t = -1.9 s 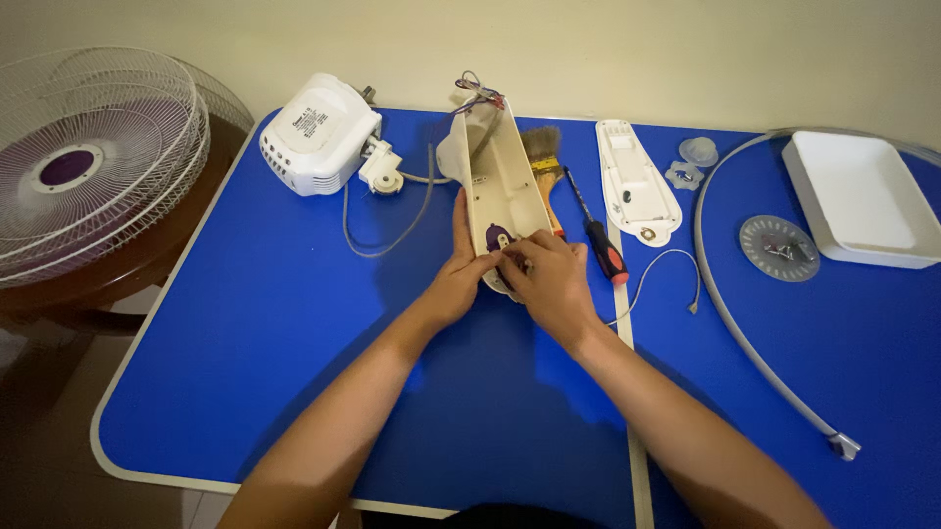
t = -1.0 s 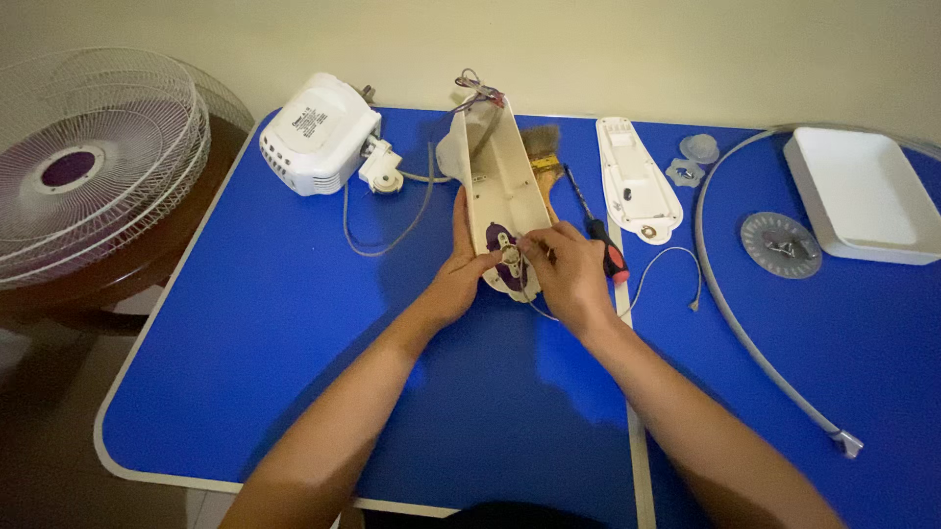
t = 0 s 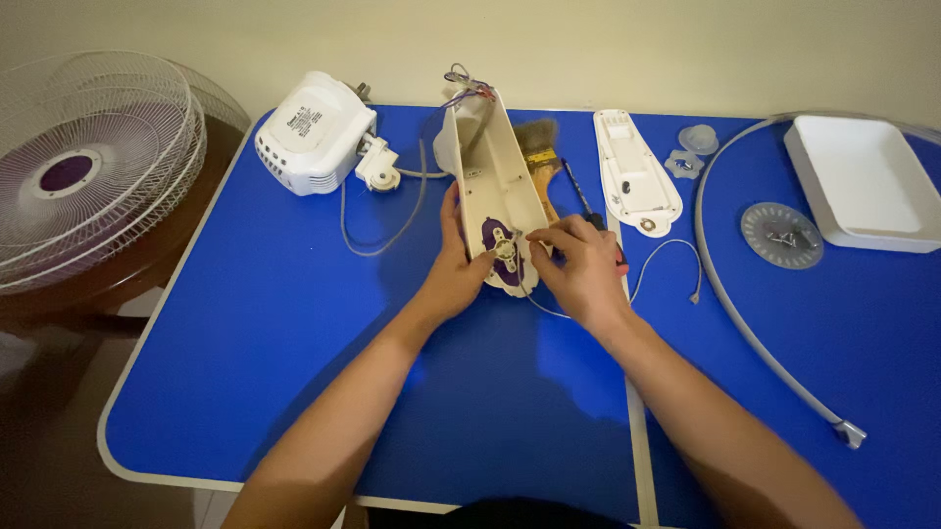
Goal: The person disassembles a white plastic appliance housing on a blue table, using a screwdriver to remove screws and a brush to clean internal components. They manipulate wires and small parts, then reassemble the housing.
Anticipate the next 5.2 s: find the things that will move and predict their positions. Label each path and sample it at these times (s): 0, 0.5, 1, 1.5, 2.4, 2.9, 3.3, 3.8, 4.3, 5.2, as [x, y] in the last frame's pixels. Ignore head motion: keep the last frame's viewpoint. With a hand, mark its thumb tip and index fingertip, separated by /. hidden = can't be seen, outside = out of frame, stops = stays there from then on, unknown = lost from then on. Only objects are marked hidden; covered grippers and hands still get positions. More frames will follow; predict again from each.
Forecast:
left hand: [494, 249]/[453, 186] [496, 250]/[455, 186] [497, 249]/[453, 185] [494, 253]/[455, 184] [490, 249]/[454, 183] [487, 229]/[457, 184] [488, 227]/[457, 184] [489, 230]/[456, 183] [490, 236]/[458, 184] [485, 247]/[452, 183]
right hand: [533, 251]/[531, 243] [511, 270]/[504, 252] [510, 272]/[503, 250] [514, 271]/[502, 253] [558, 242]/[546, 231] [510, 275]/[495, 254] [505, 271]/[496, 255] [496, 255]/[501, 247] [499, 251]/[504, 240] [623, 190]/[626, 187]

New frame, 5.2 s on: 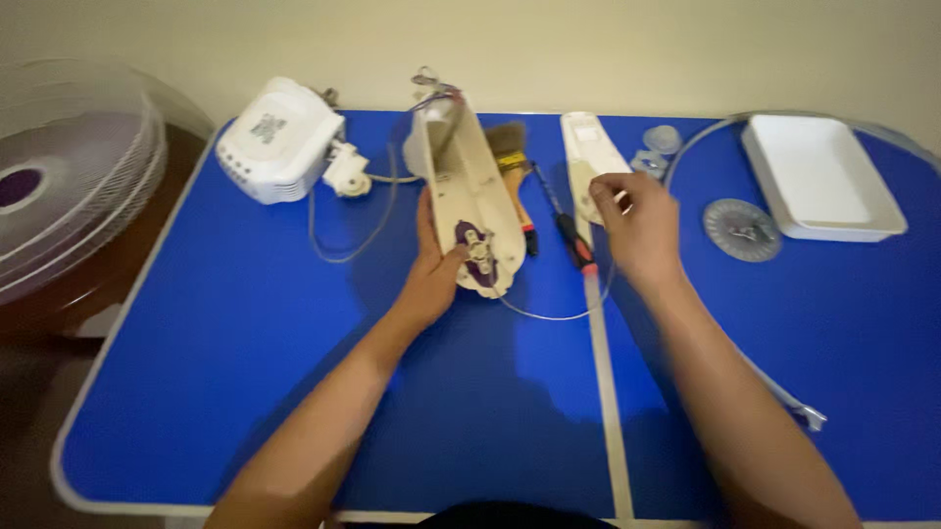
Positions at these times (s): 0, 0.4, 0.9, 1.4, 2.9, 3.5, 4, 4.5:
small metal coil spring: [619, 223] [619, 223] [618, 222] [609, 197] [470, 252] stops
right hand: [595, 190]/[599, 187] [624, 220]/[628, 213] [618, 224]/[623, 223] [618, 202]/[617, 191] [479, 257]/[490, 248] stops

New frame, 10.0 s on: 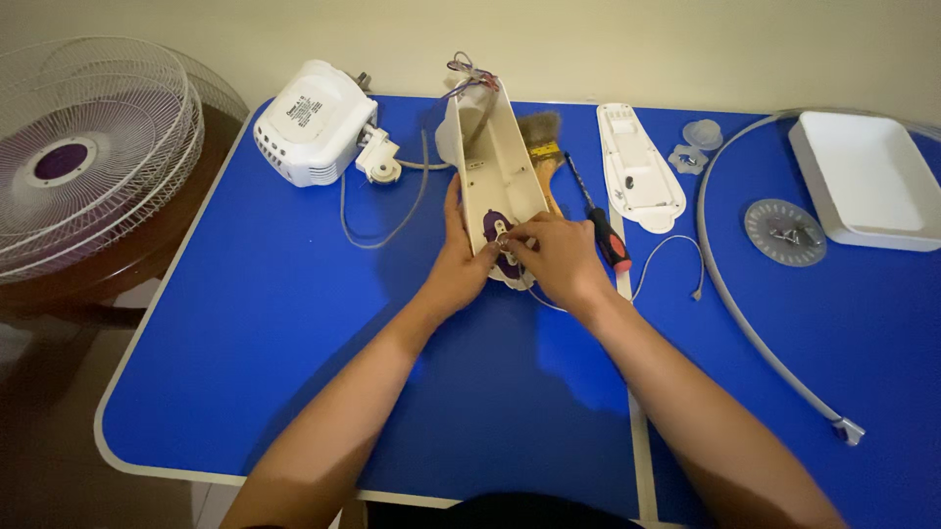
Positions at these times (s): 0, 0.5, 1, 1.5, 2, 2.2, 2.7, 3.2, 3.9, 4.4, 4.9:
right hand: [507, 244]/[509, 238] [506, 244]/[507, 240] [505, 244]/[506, 241] [509, 245]/[509, 240] [510, 245]/[508, 241] [508, 246]/[506, 240] [510, 247]/[509, 244] [510, 245]/[511, 241] [512, 245]/[510, 235] [526, 233]/[529, 225] [524, 234]/[526, 225]

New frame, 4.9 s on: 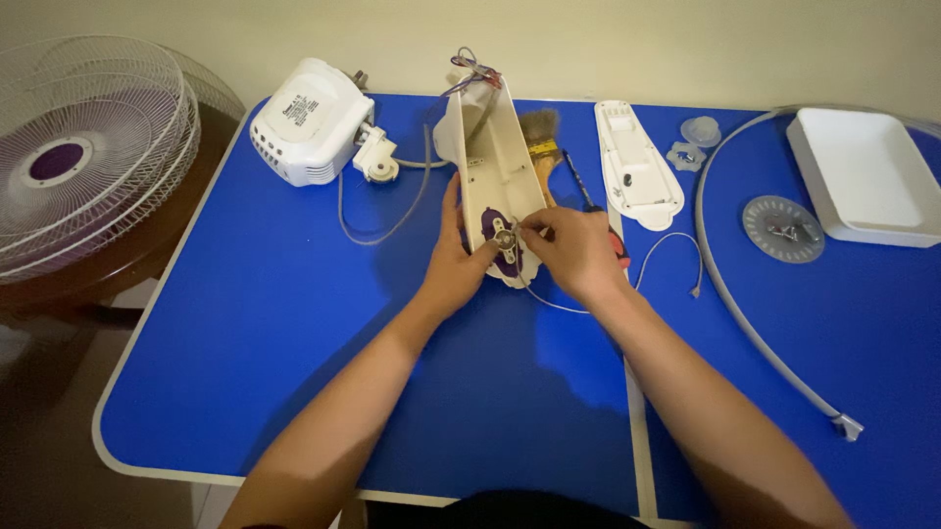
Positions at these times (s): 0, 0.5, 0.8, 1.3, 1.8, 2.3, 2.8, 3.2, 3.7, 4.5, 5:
thin white pull cord: [637, 288] [634, 293] [597, 321] [618, 330] [630, 336] [619, 326] [611, 330] [598, 327] [635, 313] [633, 306] [632, 304]
right hand: [522, 234]/[524, 225] [506, 258]/[526, 262] [524, 260]/[534, 261] [528, 273]/[546, 268] [535, 284]/[555, 282] [526, 264]/[541, 260] [521, 257]/[530, 247] [528, 246]/[533, 247] [529, 245]/[536, 252] [531, 230]/[526, 226] [530, 228]/[521, 219]

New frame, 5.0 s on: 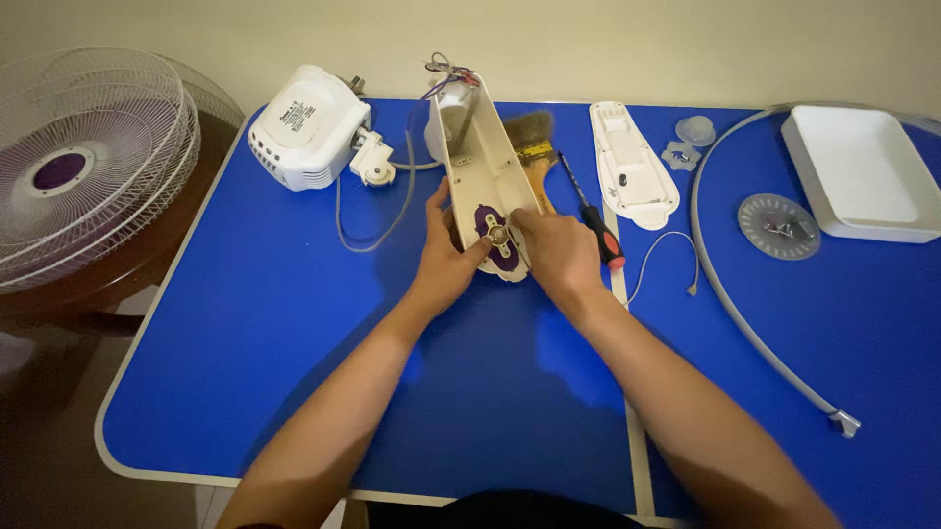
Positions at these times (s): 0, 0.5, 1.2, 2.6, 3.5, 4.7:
thin white pull cord: [628, 301] [628, 299] [634, 296] [634, 317] [637, 315] [608, 320]
right hand: [525, 228]/[517, 219] [525, 233]/[511, 217] [516, 243]/[526, 250] [496, 244]/[505, 242] [516, 237]/[509, 230] [535, 229]/[532, 221]

